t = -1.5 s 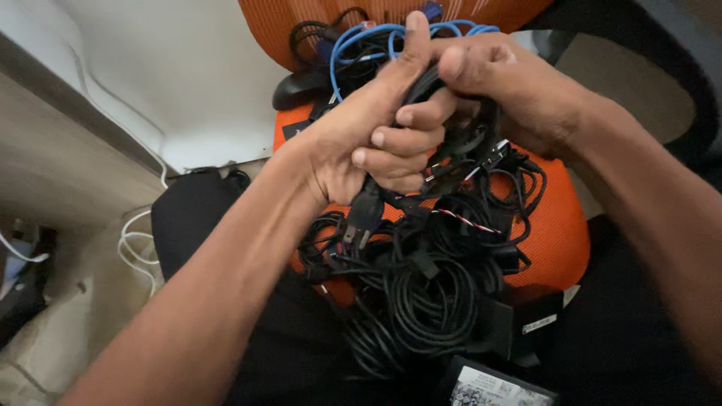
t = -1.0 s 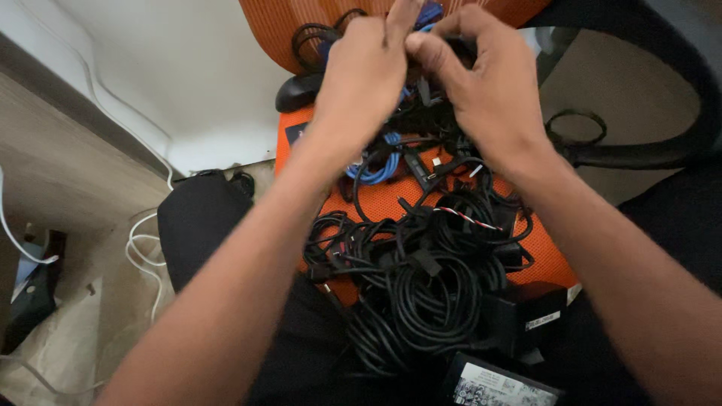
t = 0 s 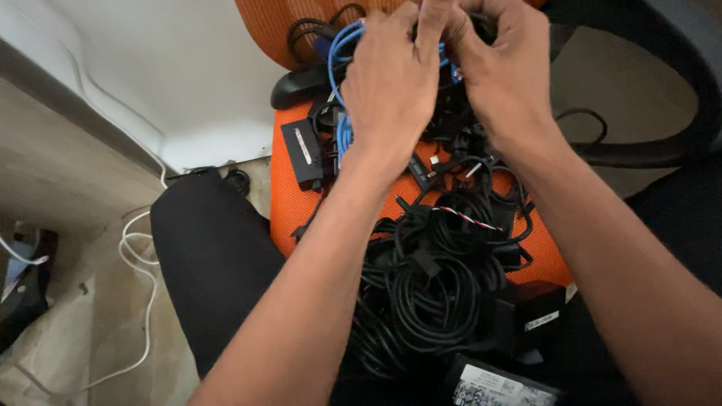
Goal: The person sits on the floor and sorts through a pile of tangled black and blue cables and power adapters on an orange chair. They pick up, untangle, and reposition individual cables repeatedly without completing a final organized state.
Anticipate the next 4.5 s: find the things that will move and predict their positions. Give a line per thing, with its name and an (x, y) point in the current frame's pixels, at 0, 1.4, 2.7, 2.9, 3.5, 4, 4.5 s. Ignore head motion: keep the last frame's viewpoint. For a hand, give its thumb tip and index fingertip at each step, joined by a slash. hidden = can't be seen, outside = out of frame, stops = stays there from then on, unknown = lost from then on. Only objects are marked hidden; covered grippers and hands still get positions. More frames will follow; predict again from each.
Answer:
black power cord: (453, 56) (446, 54) (387, 71) (388, 48) (392, 64) (371, 66) (364, 74)
left hand: outside/(425, 26) outside (339, 27)/(358, 84) outside/(351, 34) outside/(354, 51) (304, 19)/(335, 63) (283, 7)/(306, 46)
right hand: (441, 4)/(438, 13) (418, 101)/(404, 100) (392, 104)/(383, 89) (390, 92)/(377, 76) (426, 65)/(402, 84) (382, 129)/(373, 116) (451, 89)/(426, 67)

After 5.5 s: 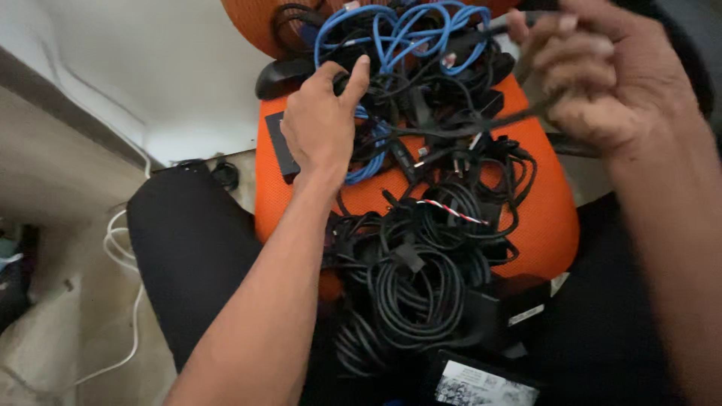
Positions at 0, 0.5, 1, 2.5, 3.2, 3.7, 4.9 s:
black power cord: (400, 101) (398, 88) (379, 85) (382, 67) (430, 41) (418, 44) (410, 51)
left hand: (368, 63)/(342, 75) (338, 51)/(329, 67) (312, 36)/(311, 58) (342, 8)/(338, 33) outside/(401, 16) outside/(395, 20) outside/(391, 18)
right hand: (555, 3)/(519, 17) outside (538, 48)/(519, 39) (412, 74)/(420, 83) (425, 16)/(413, 60) (437, 49)/(419, 46) (415, 68)/(406, 76)

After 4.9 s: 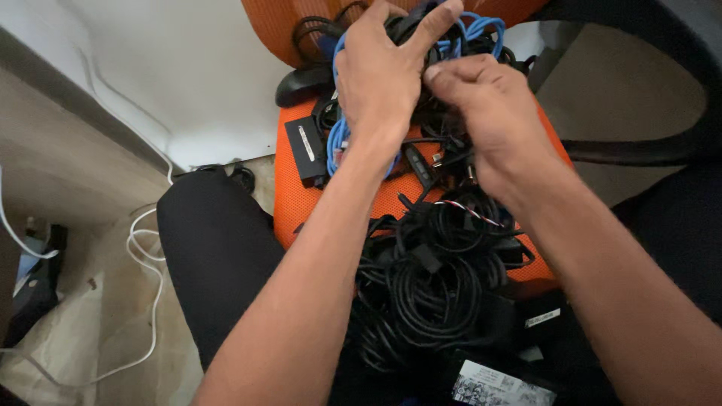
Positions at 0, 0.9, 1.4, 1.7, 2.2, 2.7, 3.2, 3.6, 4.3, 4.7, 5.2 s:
black power cord: (429, 62) (438, 83) (426, 87) (430, 94) (433, 111) (428, 113) (394, 82) (400, 84) (406, 84) (414, 84) (469, 75)
left hand: (456, 9)/(411, 31) (443, 55)/(403, 63) (420, 57)/(393, 76) (412, 67)/(391, 86) (410, 76)/(388, 101) (383, 71)/(370, 98) (350, 29)/(353, 63) (371, 32)/(376, 63) (368, 36)/(372, 74) (381, 30)/(380, 72) (450, 3)/(446, 55)
right hand: (432, 78)/(424, 85) (488, 61)/(482, 78) (455, 94)/(450, 63) (513, 81)/(511, 76) (547, 56)/(504, 61) (494, 99)/(506, 69) (444, 113)/(423, 124) (457, 119)/(420, 114) (577, 49)/outside (471, 76)/(467, 72) (500, 24)/(486, 46)

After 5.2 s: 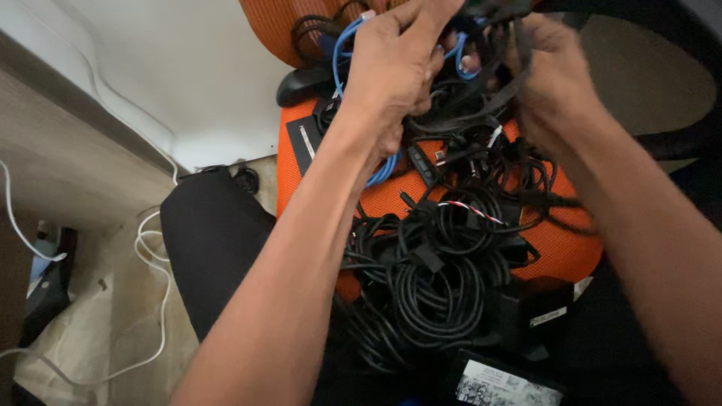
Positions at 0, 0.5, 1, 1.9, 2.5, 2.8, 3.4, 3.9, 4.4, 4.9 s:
black power cord: (468, 73) (457, 62) (424, 68) (432, 70) (436, 78) (435, 83) (430, 75) (409, 59) (392, 58) (372, 65)
left hand: (446, 1)/(444, 53) outside/(430, 36) outside/(386, 64) (448, 7)/(418, 47) (417, 25)/(413, 67) (413, 23)/(408, 65) outside/(401, 48) outside/(360, 39) outside/(343, 57) (307, 13)/(342, 60)
right hand: (500, 20)/(485, 42) (431, 61)/(448, 81) (475, 42)/(467, 33) (451, 53)/(438, 69) (497, 67)/(477, 62) (508, 69)/(482, 60) outside/(497, 5) (493, 57)/(442, 51) (534, 27)/(511, 43) outside

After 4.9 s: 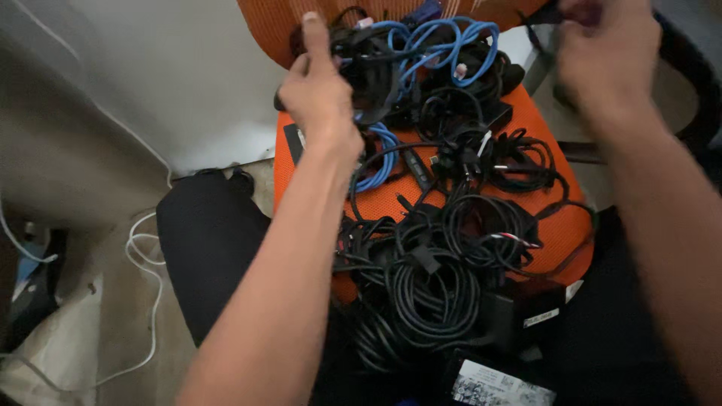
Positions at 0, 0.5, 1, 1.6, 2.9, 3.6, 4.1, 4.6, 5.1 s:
black power cord: (370, 70) (390, 77) (447, 58) (451, 93) (469, 88) (410, 75) (389, 80) (412, 100) (417, 88)
left hand: (307, 18)/(340, 65) (343, 20)/(364, 76) outside/(408, 41) (407, 35)/(430, 65) outside/(433, 49) outside/(364, 56) (331, 16)/(360, 74) (384, 25)/(383, 71) (399, 26)/(390, 65)
right hand: (562, 6)/outside (407, 100)/(428, 69) outside outside (438, 68)/(440, 80) (455, 83)/(449, 68) (399, 110)/(403, 93) (414, 66)/(415, 82) (435, 82)/(422, 98)

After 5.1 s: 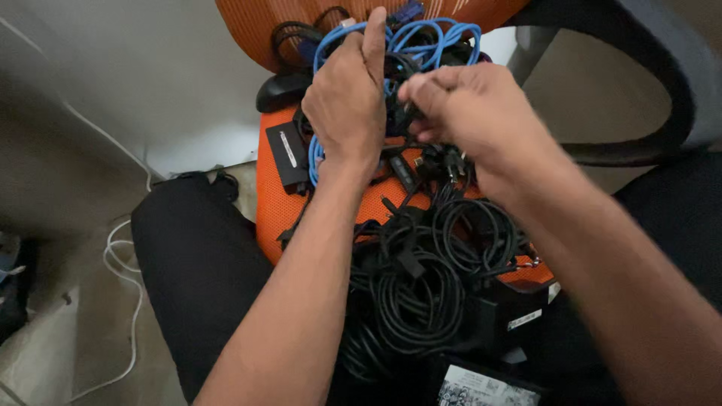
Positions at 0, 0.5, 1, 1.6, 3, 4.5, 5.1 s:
black power cord: (397, 90) (396, 85) (408, 85) (418, 79) (395, 97) (385, 69) (397, 87)
left hand: (378, 28)/(371, 67) (376, 28)/(360, 57) (394, 52)/(370, 30) (412, 58)/(370, 27) (388, 87)/(359, 73) (353, 17)/(340, 38) (383, 46)/(361, 46)
right hand: (414, 85)/(403, 101) (399, 129)/(402, 106) (447, 73)/(421, 53) (503, 7)/outside (507, 6)/(490, 18) (388, 91)/(396, 66) (414, 61)/(408, 81)

